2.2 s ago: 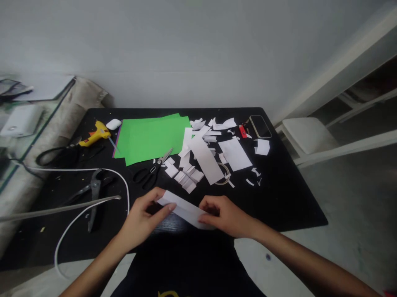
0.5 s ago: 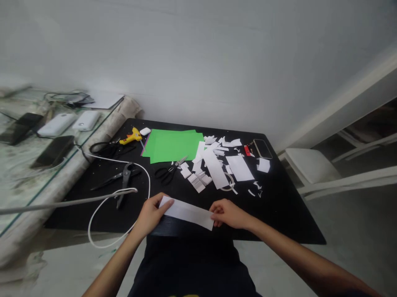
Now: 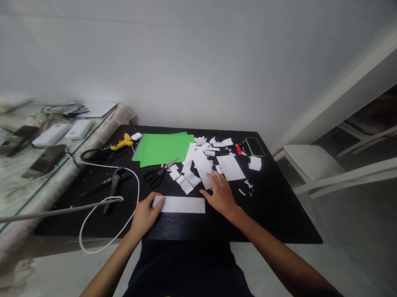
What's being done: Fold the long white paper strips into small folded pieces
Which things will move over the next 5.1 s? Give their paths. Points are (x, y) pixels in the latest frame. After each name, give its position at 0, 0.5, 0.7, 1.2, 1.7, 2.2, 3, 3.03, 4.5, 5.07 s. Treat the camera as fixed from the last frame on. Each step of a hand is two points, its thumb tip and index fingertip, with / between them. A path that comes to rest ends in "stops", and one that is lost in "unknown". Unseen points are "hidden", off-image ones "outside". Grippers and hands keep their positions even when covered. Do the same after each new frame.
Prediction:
wide flat white paper strip: (204, 169) (227, 149) (252, 139) (248, 144) (225, 167) stops
right hand: (205, 189)/(206, 177) (243, 160)/(239, 154) (260, 157)/(264, 146) (253, 160)/(256, 153) (248, 154)/(249, 154) (252, 151)/(259, 148) (252, 154)/(263, 149) stops

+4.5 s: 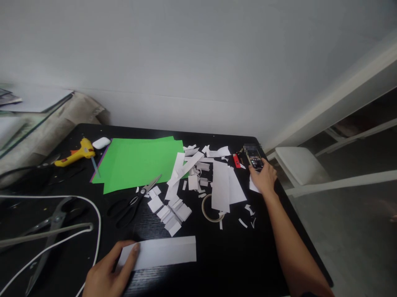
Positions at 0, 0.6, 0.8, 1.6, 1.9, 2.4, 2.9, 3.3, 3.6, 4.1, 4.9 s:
right hand: (251, 166)/(261, 159) (251, 166)/(260, 159) (251, 166)/(261, 159) (251, 166)/(261, 160) (251, 166)/(261, 160) (251, 166)/(261, 160) (267, 168)/(270, 164) (172, 261)/(166, 247) outside/(134, 257) outside/(145, 250) outside/(146, 247)

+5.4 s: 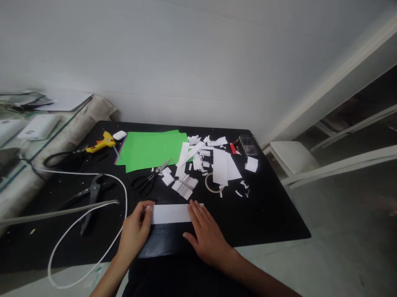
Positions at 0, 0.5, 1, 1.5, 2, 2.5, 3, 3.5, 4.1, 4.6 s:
long creased white paper strip: (176, 214) (174, 215) (181, 215) (180, 215) (177, 215) (176, 219) (178, 213) (178, 217) (178, 223) (176, 222)
left hand: (153, 207)/(154, 205) (153, 208)/(155, 206) (173, 225)/(181, 212) (171, 222)/(176, 210) (166, 212)/(165, 202) (170, 212)/(166, 215) (167, 207)/(164, 201) (170, 208)/(164, 197) (167, 205)/(162, 209) (159, 215)/(156, 215)
right hand: (185, 234)/(186, 206) (192, 230)/(191, 205) (197, 221)/(189, 208) (193, 220)/(187, 212) (191, 210)/(186, 208) (189, 214)/(187, 212) (187, 211)/(184, 203) (181, 222)/(180, 209) (180, 222)/(178, 227) (197, 219)/(199, 224)

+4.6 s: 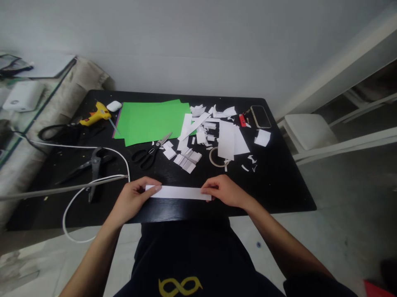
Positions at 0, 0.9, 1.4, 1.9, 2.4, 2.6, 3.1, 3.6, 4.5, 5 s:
long creased white paper strip: (179, 193) (181, 185) (185, 185) (187, 188) (174, 171) (168, 154) (167, 136) (182, 135) (179, 135) (176, 137)
left hand: (161, 187)/(159, 186) (177, 195)/(179, 185) (179, 189)/(180, 184) (177, 191)/(177, 186) (192, 154)/(182, 162) (193, 117)/(184, 132) (187, 108)/(179, 114) (193, 112)/(189, 113) (195, 124)/(186, 110) (190, 112)/(190, 109)
right hand: (200, 191)/(202, 195) (195, 190)/(189, 189) (197, 189)/(193, 187) (202, 187)/(198, 183) (196, 137)/(196, 127) (195, 103)/(202, 101) (189, 108)/(194, 103) (191, 109)/(198, 99) (191, 112)/(193, 101) (195, 109)/(199, 98)

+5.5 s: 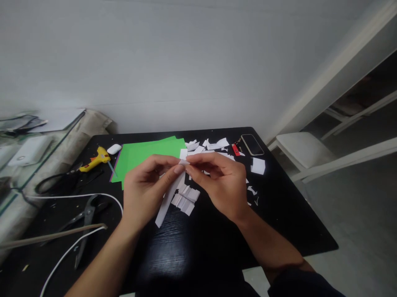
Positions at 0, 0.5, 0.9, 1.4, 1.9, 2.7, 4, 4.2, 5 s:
long creased white paper strip: (170, 195) (171, 195) (171, 192) (170, 199) (164, 211) (162, 213) (182, 178) (182, 178) (169, 179)
left hand: (182, 166)/(179, 164) (181, 166)/(178, 166) (181, 168)/(176, 166) (179, 167)/(177, 167) (179, 167)/(176, 173) (178, 170)/(175, 173) (185, 175)/(184, 175) stops
right hand: (185, 170)/(187, 160) (185, 169)/(188, 162) (183, 171)/(190, 162) (183, 174)/(189, 164) (182, 182)/(184, 169) (183, 181)/(185, 173) (190, 166)/(190, 168) stops

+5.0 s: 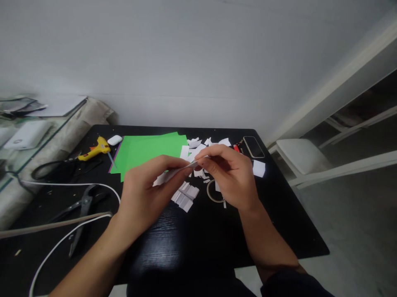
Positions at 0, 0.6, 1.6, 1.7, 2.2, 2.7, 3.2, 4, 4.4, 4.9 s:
long creased white paper strip: (176, 172) (178, 169) (182, 167) (183, 167) (185, 167) stops
left hand: (192, 170)/(190, 169) (188, 171)/(185, 166) (186, 172)/(185, 173) (187, 173)/(186, 173) (187, 175)/(186, 177) (187, 173)/(188, 172) (187, 169)/(189, 172) (186, 168)/(187, 170) stops
right hand: (197, 160)/(197, 160) (203, 153)/(202, 153) (192, 164)/(201, 154) (188, 167)/(199, 155) (189, 166)/(198, 157) (190, 164)/(198, 157) (194, 159)/(201, 151) (191, 159)/(200, 150) (194, 156)/(204, 149) (193, 158)/(205, 148)

